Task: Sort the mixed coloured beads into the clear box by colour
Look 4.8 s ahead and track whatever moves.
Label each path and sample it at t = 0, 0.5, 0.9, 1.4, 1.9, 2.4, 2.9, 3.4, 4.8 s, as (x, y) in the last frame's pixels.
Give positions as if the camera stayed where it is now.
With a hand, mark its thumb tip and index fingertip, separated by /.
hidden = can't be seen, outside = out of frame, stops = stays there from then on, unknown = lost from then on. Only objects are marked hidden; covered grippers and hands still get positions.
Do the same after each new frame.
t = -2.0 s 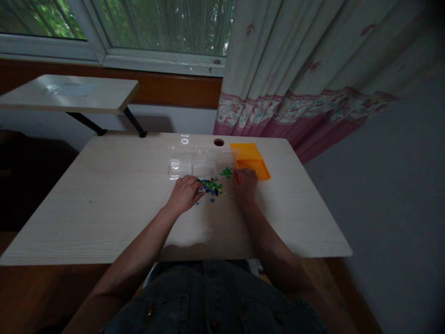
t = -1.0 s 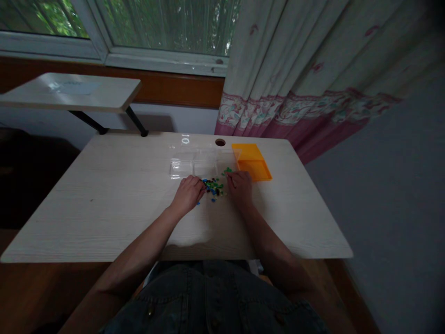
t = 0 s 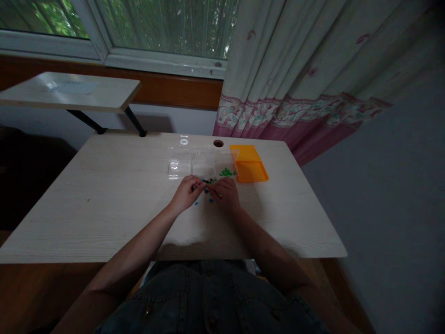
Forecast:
orange tweezers: (215, 192) (234, 178) (234, 178) (235, 178) (234, 178) (233, 178) (217, 191) (217, 192) (242, 175)
left hand: (205, 184)/(203, 187) (198, 181)/(201, 180) (205, 190)/(209, 182) (206, 193)/(208, 186) (204, 192)/(207, 190) (206, 192)/(206, 190) (205, 185)/(203, 187) (205, 185)/(203, 188) (208, 195)/(205, 194)
right hand: (208, 189)/(205, 188) (230, 173)/(229, 173) (230, 173)/(229, 175) (231, 173)/(229, 172) (230, 173)/(228, 173) (229, 174)/(226, 174) (210, 189)/(206, 184) (209, 189)/(208, 188) (238, 171)/(236, 169)

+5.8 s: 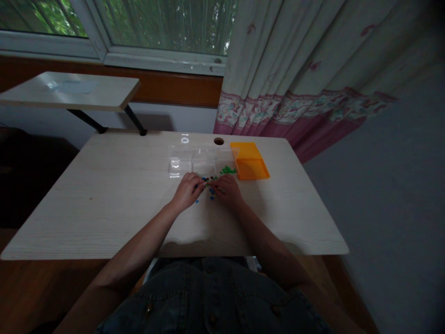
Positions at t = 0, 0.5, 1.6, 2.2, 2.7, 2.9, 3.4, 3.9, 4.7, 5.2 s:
orange tweezers: (216, 188) (228, 178) (240, 175) (240, 175) (241, 175) (241, 175) (216, 186) (217, 188) (233, 176) (238, 177)
left hand: (205, 184)/(204, 187) (197, 177)/(199, 179) (201, 185)/(200, 180) (200, 184)/(199, 179) (200, 185)/(198, 184) (202, 184)/(198, 184) (205, 183)/(202, 184) (206, 185)/(205, 182) (205, 186)/(207, 181) (205, 186)/(209, 180)
right hand: (211, 186)/(208, 185) (223, 175)/(221, 175) (235, 170)/(235, 170) (236, 170)/(235, 171) (236, 170)/(234, 171) (236, 169)/(235, 171) (211, 185)/(209, 182) (210, 187)/(207, 182) (226, 173)/(225, 173) (232, 171)/(230, 171)

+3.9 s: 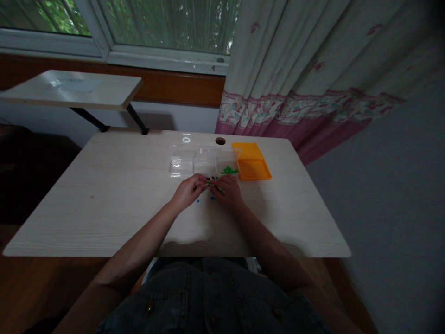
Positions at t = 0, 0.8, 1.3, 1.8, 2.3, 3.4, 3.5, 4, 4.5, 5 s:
orange tweezers: (218, 188) (234, 177) (239, 177) (225, 186) stops
left hand: (207, 185)/(206, 182) (205, 186)/(208, 181) (206, 186)/(210, 180) (189, 177)/(196, 175) (187, 190)/(189, 191) (189, 192)/(193, 192) (190, 193)/(193, 192) (193, 194)/(194, 194) (198, 194)/(195, 195) (200, 194)/(198, 194)
right hand: (211, 187)/(208, 182) (227, 173)/(226, 173) (233, 171)/(232, 171) (220, 185)/(216, 183) (222, 187)/(218, 185) (221, 183)/(220, 183) stops

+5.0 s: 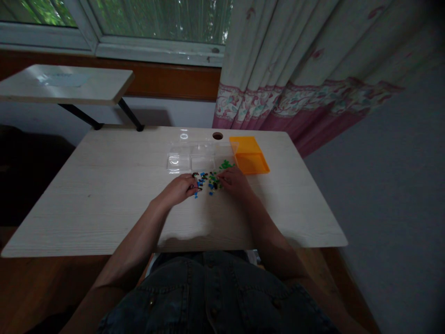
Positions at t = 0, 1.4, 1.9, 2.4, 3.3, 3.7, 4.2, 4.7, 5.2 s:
orange tweezers: (225, 180) (222, 176) (221, 178) (217, 181) (241, 168) (242, 167) (239, 168) (237, 170) (212, 185)
left hand: (198, 190)/(196, 190) (207, 189)/(208, 187) (209, 192)/(211, 190) (205, 181)/(204, 182) (188, 167)/(190, 171) (183, 175)/(183, 178) (183, 181)/(186, 177) (186, 179)/(185, 181) (197, 176)/(196, 179)
right hand: (218, 178)/(217, 178) (216, 174)/(213, 174) (215, 175)/(212, 175) (212, 180)/(208, 177) (237, 163)/(236, 162) (238, 163)/(237, 163) (235, 164)/(234, 163) (231, 165)/(229, 165) (206, 183)/(202, 178)

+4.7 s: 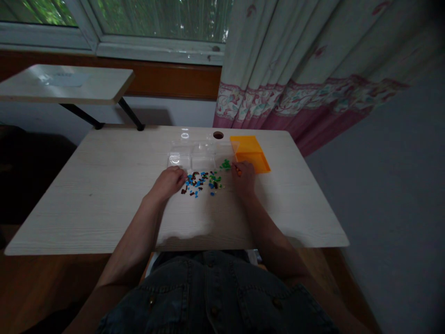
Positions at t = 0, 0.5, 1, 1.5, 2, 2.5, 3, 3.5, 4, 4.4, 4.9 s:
orange tweezers: (237, 170) (212, 184) (212, 184) (214, 183) (217, 180) (219, 178) (218, 178) (215, 184) (230, 172) (239, 168) (238, 168)
left hand: (186, 178)/(185, 180) (197, 175)/(196, 178) (203, 177)/(201, 182) (203, 179)/(202, 182) (201, 179)/(202, 180) (205, 195)/(204, 191) (207, 189)/(205, 189) (205, 177)/(203, 183) (196, 172)/(199, 175) (187, 177)/(189, 175) (188, 180)/(190, 176)
right hand: (232, 164)/(230, 165) (206, 182)/(202, 178) (206, 182)/(203, 182) (208, 180)/(206, 180) (210, 177)/(208, 176) (212, 176)/(211, 176) (213, 176)/(211, 176) (207, 182)/(204, 177) (225, 167)/(225, 166) (235, 163)/(235, 162) (234, 164)/(233, 161)

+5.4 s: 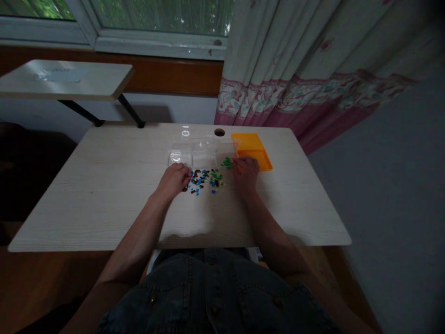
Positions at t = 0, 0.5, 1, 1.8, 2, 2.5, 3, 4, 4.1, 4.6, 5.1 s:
orange tweezers: (238, 167) (238, 167) (238, 168) (238, 168) (231, 171) (215, 183) (214, 183) (239, 166) (239, 166) (239, 167) (232, 168)
left hand: (191, 178)/(191, 177) (187, 178)/(188, 176) (187, 177)/(186, 176) (192, 174)/(191, 176) (195, 172)/(193, 173) (205, 178)/(201, 174) (206, 177)/(203, 175) (193, 175)/(194, 172) stops
right hand: (233, 162)/(232, 160) (232, 162)/(232, 161) (233, 162)/(231, 161) (233, 162)/(231, 162) (226, 166)/(224, 164) (208, 181)/(204, 178) (206, 182)/(203, 180) (237, 163)/(234, 158) (236, 162)/(233, 159) (235, 162)/(233, 160) (229, 164)/(227, 163)

